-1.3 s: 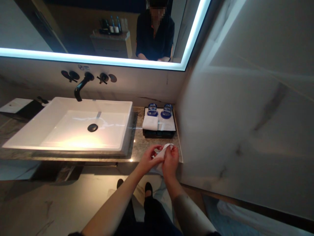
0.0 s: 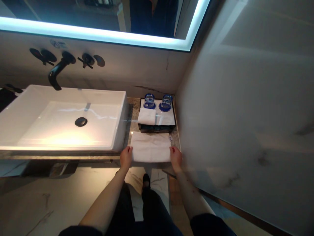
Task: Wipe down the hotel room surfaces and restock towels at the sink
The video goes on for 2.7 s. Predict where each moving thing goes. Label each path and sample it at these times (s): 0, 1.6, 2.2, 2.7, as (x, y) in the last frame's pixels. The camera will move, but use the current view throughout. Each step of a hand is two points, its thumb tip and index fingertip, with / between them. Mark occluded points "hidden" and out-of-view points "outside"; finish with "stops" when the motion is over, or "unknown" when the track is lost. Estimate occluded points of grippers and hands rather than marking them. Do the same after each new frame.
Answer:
white hand towel: (151, 147) (150, 146) (141, 151) (141, 144)
left hand: (131, 147)/(132, 150) (144, 161)/(146, 159) (135, 165)/(138, 167) (142, 162)/(148, 152)
right hand: (171, 147)/(169, 149) (162, 136)/(163, 133) (148, 161)/(146, 159) (145, 152)/(144, 145)

